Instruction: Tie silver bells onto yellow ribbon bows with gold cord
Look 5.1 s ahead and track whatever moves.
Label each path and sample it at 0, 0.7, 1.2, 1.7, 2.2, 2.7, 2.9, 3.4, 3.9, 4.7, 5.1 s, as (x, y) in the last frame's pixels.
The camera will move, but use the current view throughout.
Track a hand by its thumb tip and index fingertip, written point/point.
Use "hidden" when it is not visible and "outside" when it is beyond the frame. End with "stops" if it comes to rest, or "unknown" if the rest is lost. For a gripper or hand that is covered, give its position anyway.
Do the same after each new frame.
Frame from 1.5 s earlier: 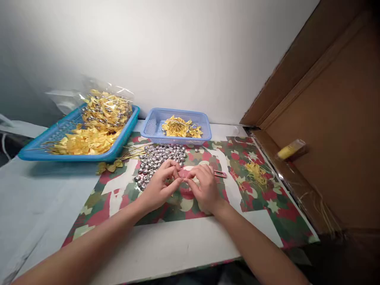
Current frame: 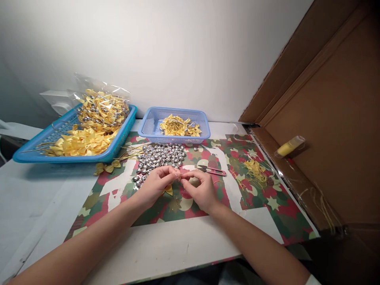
gold cord: (179, 177) (179, 175) (185, 170) (184, 182) (185, 187) (180, 180) (180, 178) (179, 180) (180, 179) (182, 169) (177, 174)
left hand: (182, 173)/(174, 181) (181, 174)/(178, 181) (180, 171)/(178, 179) (183, 177)/(180, 184) (181, 175)/(178, 183) (177, 170)/(175, 177) (176, 169)/(173, 176) (174, 168)/(172, 175) (172, 167)/(170, 174) (173, 169)/(172, 175) (175, 169)/(173, 176)
right hand: (183, 180)/(180, 180) (183, 178)/(185, 182) (190, 170)/(190, 176) (182, 175)/(182, 185) (184, 179)/(183, 186) (186, 182)/(181, 189) (186, 182)/(181, 190) (187, 175)/(182, 188) (181, 181)/(182, 188) (189, 170)/(185, 170) (177, 177)/(173, 182)

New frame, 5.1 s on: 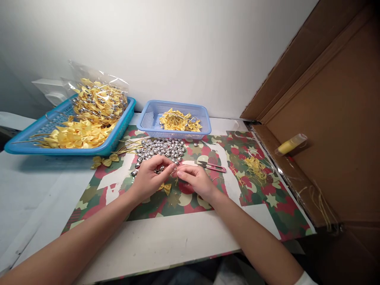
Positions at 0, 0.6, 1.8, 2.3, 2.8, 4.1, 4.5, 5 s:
left hand: (174, 165)/(172, 171) (173, 163)/(171, 169) (169, 159)/(166, 167) (168, 160)/(164, 167) stops
right hand: (176, 172)/(172, 177) (178, 171)/(174, 180) (176, 180)/(174, 184) (176, 180)/(175, 184) (179, 180)/(177, 185) (184, 177)/(178, 184) (182, 183)/(177, 185) (182, 183)/(176, 185)

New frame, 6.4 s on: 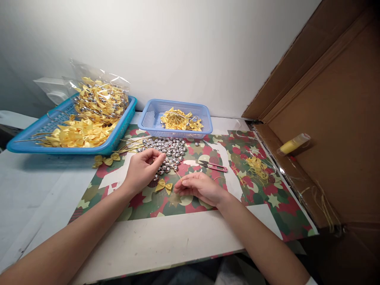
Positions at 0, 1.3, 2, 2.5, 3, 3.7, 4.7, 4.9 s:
yellow ribbon bow: (164, 186) (164, 186) (164, 186) (164, 186) (164, 186) (176, 175) (179, 171) (179, 173)
gold cord: (178, 174) (178, 175) (178, 178) (187, 190) (198, 188) (191, 195) (193, 201) (192, 203)
left hand: (165, 156)/(161, 163) (163, 155)/(159, 162) (175, 172)/(172, 181) (199, 210)/(194, 212) (190, 206)/(197, 202) (173, 173)/(173, 177) (178, 172)/(177, 166) (177, 175)/(179, 166)
right hand: (180, 184)/(176, 188) (184, 183)/(186, 193) (181, 172)/(172, 187) (182, 175)/(179, 176) (201, 160)/(200, 161) (193, 167)/(191, 169) (188, 175)/(185, 178) (186, 179)/(184, 183)

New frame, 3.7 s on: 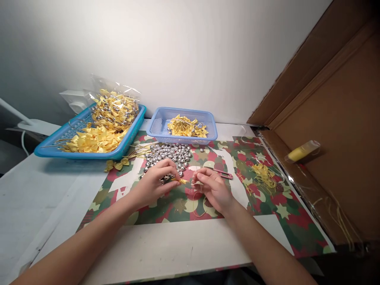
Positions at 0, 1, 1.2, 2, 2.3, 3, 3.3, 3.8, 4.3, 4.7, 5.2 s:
gold cord: (196, 202) (198, 208) (197, 210) stops
left hand: (178, 179)/(178, 183) (184, 178)/(182, 172) (183, 181)/(185, 172) (182, 182)/(184, 172) (181, 183)/(184, 172) (182, 182)/(185, 172) (182, 182)/(185, 172) (184, 184)/(188, 174) (186, 184)/(189, 175) stops
right hand: (198, 174)/(196, 176) (193, 182)/(190, 184) (191, 185)/(189, 190) (193, 186)/(188, 189) (193, 186)/(188, 189) (193, 185)/(188, 188) (193, 186)/(188, 188) (193, 186)/(190, 192) (192, 185)/(188, 190) (190, 183)/(189, 188) (190, 183)/(186, 189)

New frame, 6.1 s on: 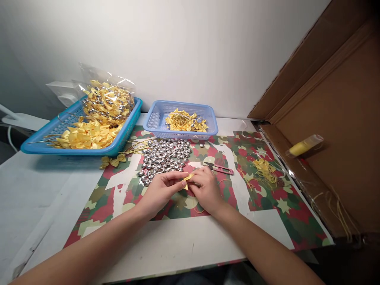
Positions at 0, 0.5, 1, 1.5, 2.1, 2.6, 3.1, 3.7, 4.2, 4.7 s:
gold cord: (198, 208) (198, 209) (199, 209) (198, 208) (197, 207) (198, 207) (193, 194) (213, 179) (206, 188) (200, 188)
sewing needle: hidden hidden hidden hidden (192, 175) (195, 173) (198, 171) (257, 163) (224, 171) (207, 173)
left hand: (191, 181)/(191, 176) (191, 181)/(191, 177) (191, 182)/(191, 176) (189, 183)/(190, 177) (188, 184)/(189, 177) (190, 185)/(193, 179) (190, 185)/(196, 178) (189, 187)/(197, 180) (135, 154)/(143, 153) (168, 173)/(170, 168)
right hand: (189, 181)/(186, 190) (188, 181)/(187, 193) (188, 181)/(186, 189) (187, 181)/(183, 187) (195, 178)/(192, 179) (190, 183)/(187, 183) (198, 172)/(193, 178) (256, 164)/(251, 169) (221, 167)/(217, 172) (202, 175)/(198, 177)

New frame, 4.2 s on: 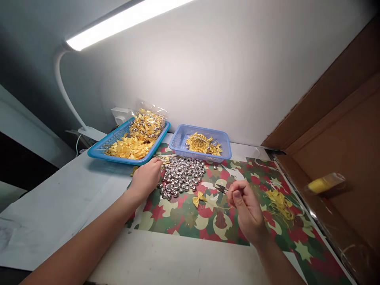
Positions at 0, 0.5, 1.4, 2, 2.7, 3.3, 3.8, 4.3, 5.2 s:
yellow ribbon bow: (198, 199) (198, 199) (198, 199) (198, 199) (198, 199) (198, 199) (201, 197) (199, 186) (204, 196)
gold cord: (218, 207) (212, 207) (209, 207) (215, 200) (215, 200) (221, 206) (216, 203) (223, 208) (207, 209)
sewing needle: (236, 195) (220, 194) (206, 197) (215, 187) (221, 186) (225, 187) (244, 196) (253, 213) hidden
silver bell: (210, 163) (210, 163) (210, 163) (214, 173) (219, 185) (222, 215) (232, 206) hidden hidden
left hand: (160, 167)/(165, 166) (184, 188)/(185, 184) (193, 183)/(194, 181) (221, 169)/(219, 173) (223, 183)/(219, 186) (226, 184)/(223, 190) (200, 201)/(196, 202) (200, 189)/(196, 194) (203, 195)/(198, 199)
right hand: (234, 190)/(229, 194) (215, 195)/(212, 196) (209, 195)/(207, 203) (224, 185)/(221, 189) (221, 185)/(218, 192) (221, 189)/(219, 191) (248, 193)/(240, 199) (256, 212)/(249, 218) (211, 199)/(219, 214)

